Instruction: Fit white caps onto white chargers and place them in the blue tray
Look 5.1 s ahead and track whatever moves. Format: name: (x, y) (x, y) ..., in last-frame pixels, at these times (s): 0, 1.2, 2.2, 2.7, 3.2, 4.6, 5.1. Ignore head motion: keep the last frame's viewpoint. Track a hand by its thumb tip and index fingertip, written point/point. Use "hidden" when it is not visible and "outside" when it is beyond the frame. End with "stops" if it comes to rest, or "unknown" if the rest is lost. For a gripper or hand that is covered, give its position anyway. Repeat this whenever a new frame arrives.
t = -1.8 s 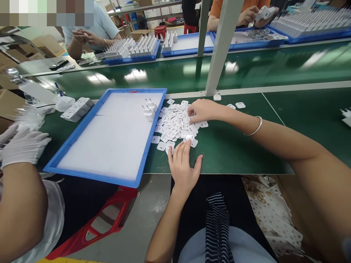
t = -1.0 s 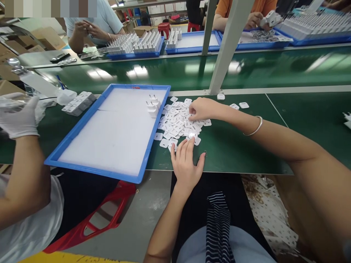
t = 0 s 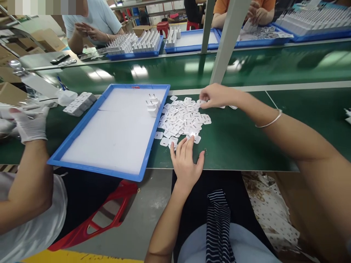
white square cap: (202, 102) (233, 97) stops
left hand: (201, 151)/(195, 137) (201, 151)/(200, 141) (201, 151)/(202, 145) (201, 151)/(202, 145) (184, 145)/(181, 136) (179, 137)/(170, 121) (179, 139)/(171, 122)
right hand: (202, 109)/(202, 105) (197, 127)/(193, 122) (188, 131)/(185, 123) (188, 130)/(187, 125) (186, 134)/(186, 125) (181, 133)/(177, 131) (186, 137)/(182, 134)

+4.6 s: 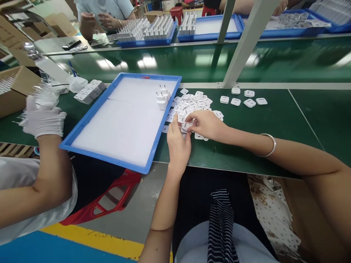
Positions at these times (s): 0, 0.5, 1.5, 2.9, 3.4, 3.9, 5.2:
small stack of white caps: (187, 126) (189, 128) (194, 126) (196, 129) (204, 140) (204, 145) (218, 84)
left hand: (187, 131)/(179, 114) (188, 133)/(181, 115) (183, 135)/(178, 118) (197, 135)/(189, 131) (205, 142)/(202, 130) (207, 148)/(206, 137) (222, 146)/(219, 130)
right hand: (190, 128)/(186, 125) (195, 132)/(191, 129) (195, 130)/(193, 126) (199, 134)/(194, 128) (209, 145)/(202, 141) (208, 149)/(199, 145) (218, 93)/(216, 85)

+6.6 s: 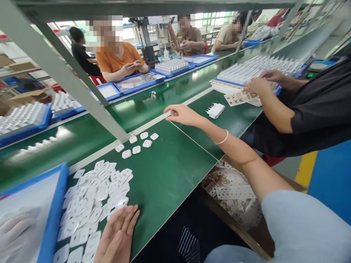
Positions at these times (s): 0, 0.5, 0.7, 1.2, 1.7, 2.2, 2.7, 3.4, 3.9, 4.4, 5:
white charger: (218, 107) (215, 109) (212, 111) (186, 134) (196, 134) (175, 176) (151, 208) (156, 214) (153, 216) (156, 221) (154, 188)
white charger: (214, 113) (212, 113) (209, 115) (183, 141) (184, 143) (184, 143) (184, 144) (166, 180) (149, 235) (159, 240) (146, 214)
white charger: (216, 110) (213, 110) (210, 112) (185, 137) (189, 141) stops
right hand: (167, 120)/(165, 116) (210, 119)/(215, 100) (208, 122)/(210, 105) (185, 150)/(184, 128) (199, 139)/(193, 132) (178, 183)/(172, 162) (186, 151)/(186, 141) (172, 183)/(170, 165) (160, 241)/(144, 221) outside/(137, 225) (137, 239)/(142, 196)

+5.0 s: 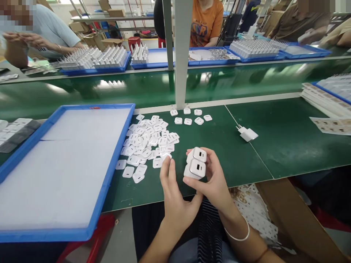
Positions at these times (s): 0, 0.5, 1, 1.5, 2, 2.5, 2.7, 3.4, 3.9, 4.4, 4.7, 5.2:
white charger: (198, 156) (187, 177) (171, 177) (173, 175) stops
white charger: (195, 170) (184, 195) (157, 186) (161, 185) (162, 184) (164, 187) (165, 188) (166, 186) (165, 186) (163, 186) (160, 184) (159, 183)
white square cap: hidden hidden hidden (174, 137) (175, 132) (171, 170) (171, 170) (172, 170) (171, 170) (170, 169) (168, 170) (171, 171)
left hand: (195, 184)/(174, 161) (192, 192)/(172, 170) (180, 186)/(173, 166) (180, 182)/(174, 164) (178, 177)/(171, 163) (176, 178)/(165, 164) (177, 179)/(166, 165) (177, 178)/(167, 165) (177, 177)/(167, 164) (177, 177)/(165, 163) (180, 176)/(167, 161) (182, 181)/(170, 166)
right hand: (183, 183)/(194, 155) (175, 207)/(185, 170) (183, 149)/(176, 141) (177, 139)/(175, 138) (174, 138)/(174, 136) (172, 177)/(175, 172) (172, 177)/(174, 171) (172, 177)/(174, 170) (172, 178)/(174, 171) (169, 178)/(173, 172) (171, 174)/(168, 164) (175, 169)/(166, 165)

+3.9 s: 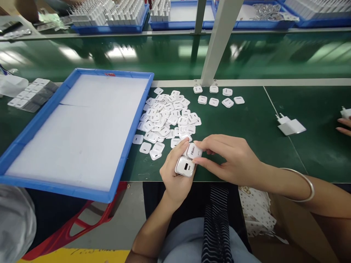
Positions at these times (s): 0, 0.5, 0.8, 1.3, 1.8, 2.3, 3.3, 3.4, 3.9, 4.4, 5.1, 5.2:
white charger: (192, 153) (192, 153) (192, 152) (195, 154) (195, 155) (197, 157) (197, 156) (195, 156) (196, 156) (196, 156) (201, 153) (202, 155)
white square cap: (194, 151) (193, 150) (192, 151) (195, 153) (196, 153) (197, 156) (197, 155) (196, 155) (196, 155) (197, 155) (202, 151) (203, 154)
white square cap: (239, 100) (239, 100) (239, 100) (239, 100) (239, 100) (239, 100) (239, 100) (239, 100) (239, 94) (243, 91) (196, 161) (190, 165)
left hand: (197, 160)/(190, 144) (198, 160)/(188, 143) (202, 160)/(190, 141) (205, 165)/(193, 147) (204, 164)/(193, 147) (206, 166)/(197, 147) (205, 164)/(197, 149) (204, 164)/(196, 149) (205, 164)/(197, 149) (206, 163)/(197, 148) (206, 165)/(198, 148) (207, 167)/(198, 149)
right hand: (195, 160)/(198, 153) (193, 160)/(196, 153) (197, 156)/(194, 145) (203, 152)/(191, 145) (200, 158)/(192, 149) (199, 164)/(198, 153) (236, 101)/(236, 92) (233, 101)/(235, 92) (233, 101)/(233, 95) (236, 97)/(235, 94) (199, 161)/(189, 148) (196, 169)/(186, 156)

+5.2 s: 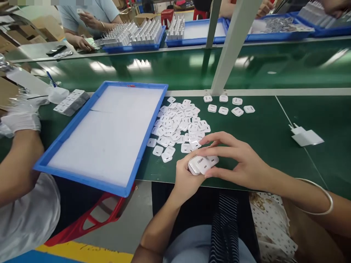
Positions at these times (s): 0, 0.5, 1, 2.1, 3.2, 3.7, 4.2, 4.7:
white charger: (212, 159) (213, 161) (214, 161) (213, 160) (218, 165) (215, 163) (216, 168) (214, 166)
white charger: (196, 166) (199, 167) (200, 167) (200, 167) (203, 172) (203, 173) (203, 172) (199, 170)
white square cap: (212, 159) (214, 161) (215, 161) (213, 159) (218, 165) (216, 163) (217, 168) (215, 166)
white square cap: (201, 164) (200, 165) (200, 164) (199, 163) (203, 167) (204, 169) (207, 170) (204, 168)
left hand: (216, 170)/(208, 153) (219, 169)/(213, 150) (220, 169)/(215, 151) (221, 175)/(214, 151) (223, 180)/(218, 159) (218, 175)/(217, 160) (221, 178)/(216, 165) (221, 179)/(211, 163)
right hand: (206, 170)/(197, 157) (205, 170)/(195, 160) (205, 172)/(197, 162) (206, 177)/(196, 166) (202, 180)/(191, 160) (204, 168)/(190, 160) (205, 162)/(190, 161) (207, 172)/(189, 158)

